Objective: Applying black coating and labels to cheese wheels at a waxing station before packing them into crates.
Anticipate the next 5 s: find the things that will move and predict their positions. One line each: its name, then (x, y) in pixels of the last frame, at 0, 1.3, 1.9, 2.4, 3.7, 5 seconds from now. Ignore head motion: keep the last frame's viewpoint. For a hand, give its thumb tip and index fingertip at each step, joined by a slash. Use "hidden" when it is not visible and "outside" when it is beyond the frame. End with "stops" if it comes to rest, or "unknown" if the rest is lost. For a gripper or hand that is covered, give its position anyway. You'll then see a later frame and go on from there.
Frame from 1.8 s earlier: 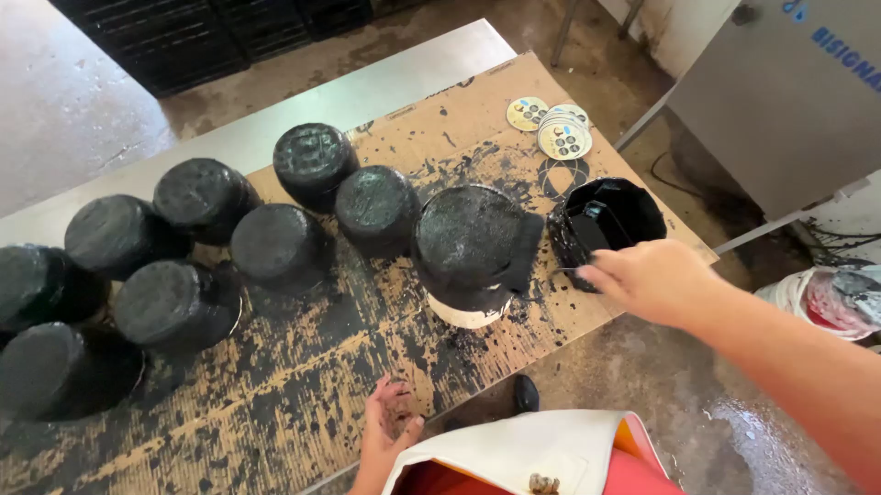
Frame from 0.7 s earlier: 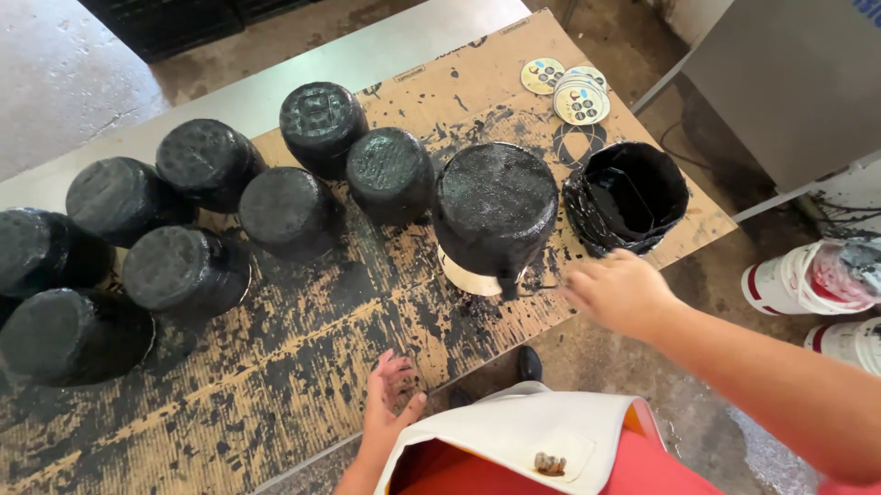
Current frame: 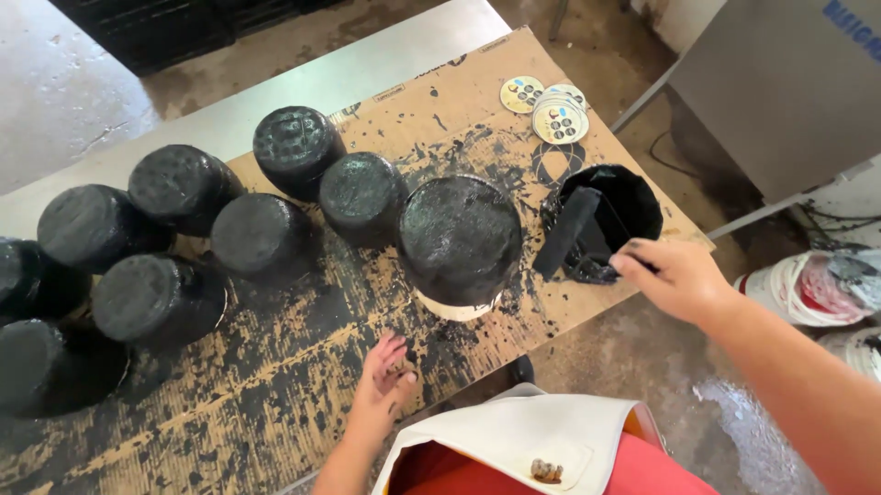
small black paint roller: (569, 237) (513, 161) (492, 154) (495, 182) (481, 175) (607, 271)
left hand: (412, 373)/(389, 332) (399, 286)/(415, 268) (369, 232)/(388, 225) (375, 317)/(382, 309) (360, 368)/(380, 348) (413, 349)/(409, 340)
right hand: (619, 260)/(621, 268) (542, 190)/(518, 222) (555, 181)/(537, 180) (566, 187)/(553, 184) (531, 203)/(528, 193) (669, 268)/(668, 264)

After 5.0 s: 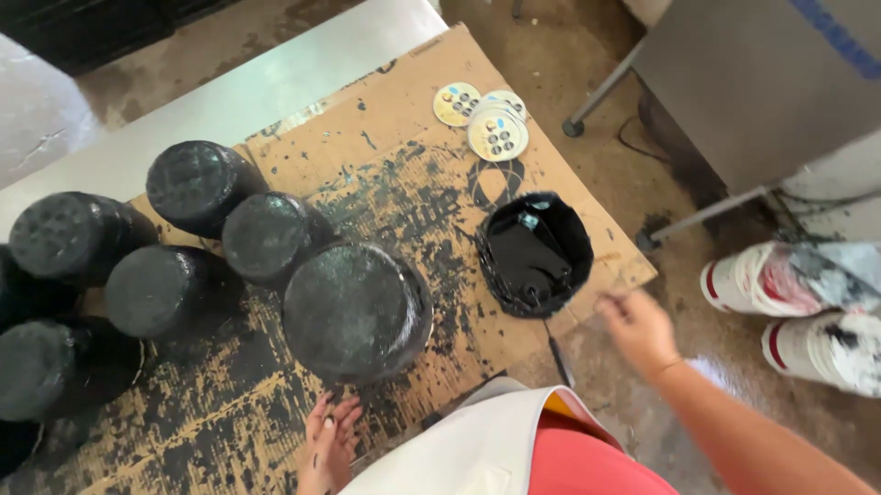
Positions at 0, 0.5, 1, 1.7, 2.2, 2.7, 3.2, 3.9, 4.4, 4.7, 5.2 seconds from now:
round cream cheese label: (497, 136) (497, 138) (497, 139) (327, 308) (319, 316) (334, 304) (337, 300) (333, 317) (341, 306) stops
right hand: (601, 305)/(602, 297) (496, 172)/(493, 130) (506, 153)/(513, 154) (368, 296)/(349, 301) (373, 314)/(351, 314) (356, 320)/(316, 320) (359, 316)/(317, 312) (335, 275)/(324, 288) (388, 264)/(378, 276) (394, 259)/(378, 273) (467, 230)/(466, 219)

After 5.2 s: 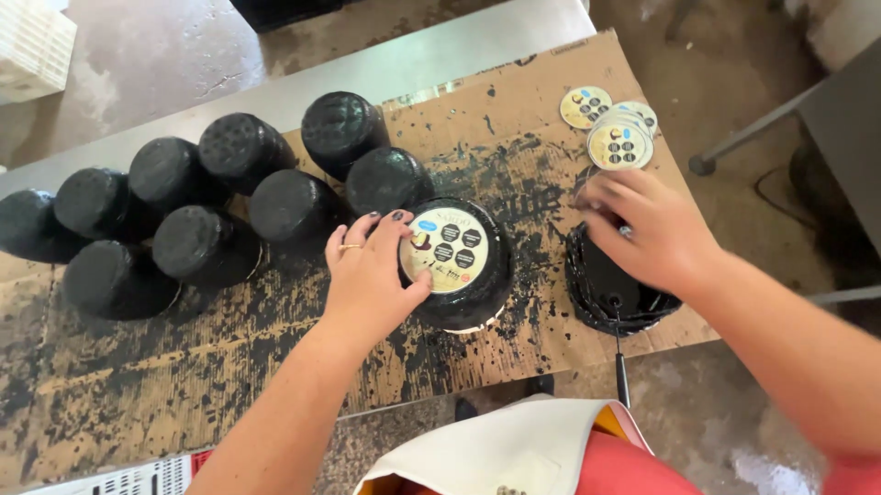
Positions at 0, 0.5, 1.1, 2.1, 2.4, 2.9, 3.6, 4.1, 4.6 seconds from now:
small black paint roller: (615, 322) (612, 332) (633, 316) (698, 247) (628, 248) (550, 226) (552, 213) (661, 252) (647, 295)
left hand: (424, 277)/(407, 237) (461, 280)/(462, 233) (436, 318)/(431, 274) (407, 358)/(400, 314) (402, 368)/(393, 325) (397, 382)/(388, 337) (425, 359)/(420, 314) (432, 298)/(449, 267) (454, 279)/(476, 243)
right hand: (580, 212)/(581, 201) (614, 382)/(630, 367) (654, 353)/(645, 355) (721, 318)/(698, 325) (661, 321)/(640, 330) (586, 285)/(574, 310) (590, 279)/(576, 302) (695, 314)/(674, 336) (675, 350)/(665, 367)

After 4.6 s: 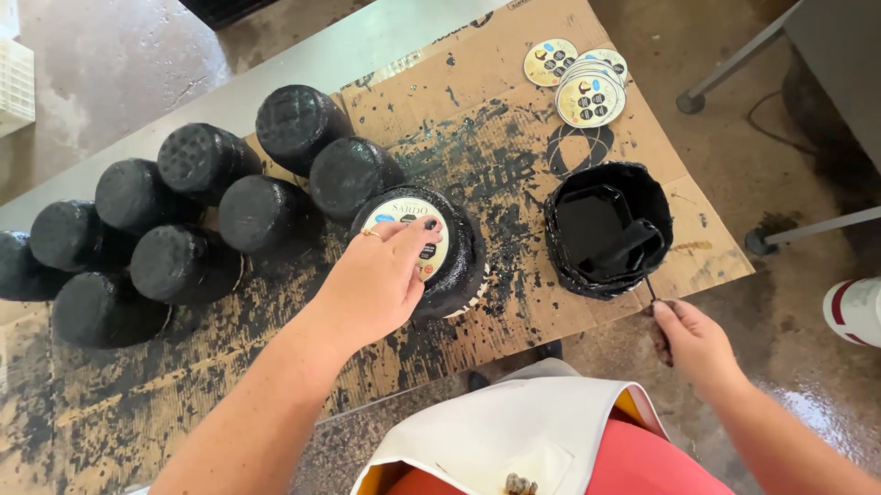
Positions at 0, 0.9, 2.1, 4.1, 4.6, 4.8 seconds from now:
small black paint roller: (628, 253) (493, 243) (624, 257) hidden hidden hidden
black-coated cheese wheel: (418, 252) (418, 252) (418, 252) (438, 210) (272, 307) outside
round cream cheese label: (406, 237) (406, 237) (406, 237) (437, 198) (260, 304) outside
left hand: (415, 269)/(432, 229) (412, 274)/(433, 239) (377, 258)/(375, 213) (383, 222)/(425, 227) (269, 346)/(281, 325) outside
right hand: (660, 306)/(651, 325) (544, 288)/(541, 279) (643, 307)/(627, 312) unknown

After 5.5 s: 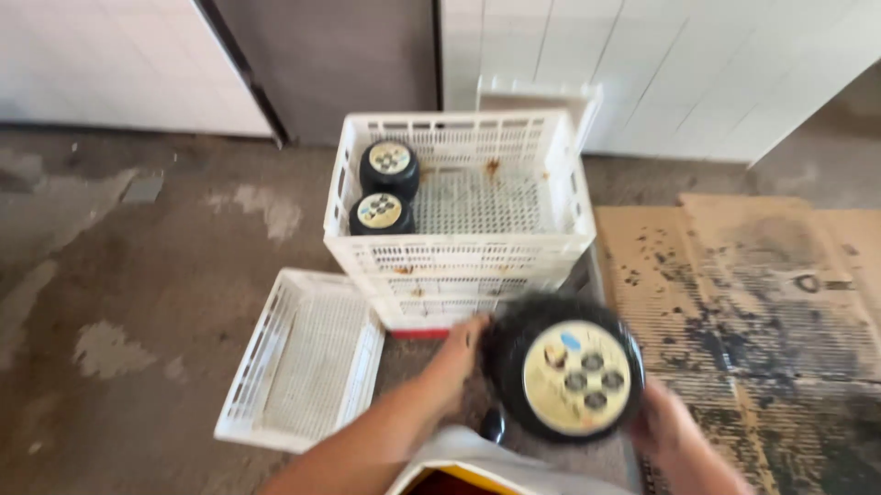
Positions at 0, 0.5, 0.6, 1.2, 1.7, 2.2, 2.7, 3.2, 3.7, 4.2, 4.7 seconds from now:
black-coated cheese wheel: (562, 368) (475, 194) (473, 193) (464, 223) (458, 224) (462, 214) (462, 214) hidden hidden hidden hidden
round cream cheese label: (577, 377) (485, 194) (483, 192) (470, 221) (461, 222) (462, 210) (462, 210) hidden hidden hidden hidden
left hand: (488, 321)/(508, 320) (422, 173)/(429, 193) (423, 174)/(429, 195) (421, 226)/(437, 240) (425, 225)/(437, 240) (434, 232)/(431, 233) (554, 361)/(561, 343) outside outside outside outside
right hand: (613, 403)/(607, 380) (521, 188)/(509, 200) (513, 190)/(503, 201) (485, 204)/(482, 218) (477, 207)/(476, 222) (510, 192)/(510, 199) outside outside outside outside outside

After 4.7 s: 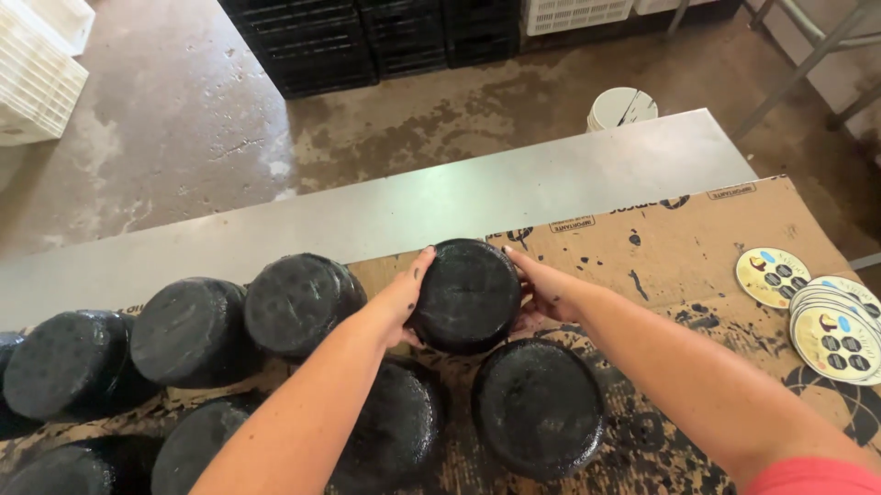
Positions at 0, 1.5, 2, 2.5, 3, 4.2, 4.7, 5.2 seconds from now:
black cheese wheel with one uncoated face: (464, 296) outside outside stops
left hand: (435, 242)/(418, 275) outside outside outside outside outside outside outside
right hand: (502, 243)/(496, 276) outside/(813, 479) outside outside outside outside outside outside

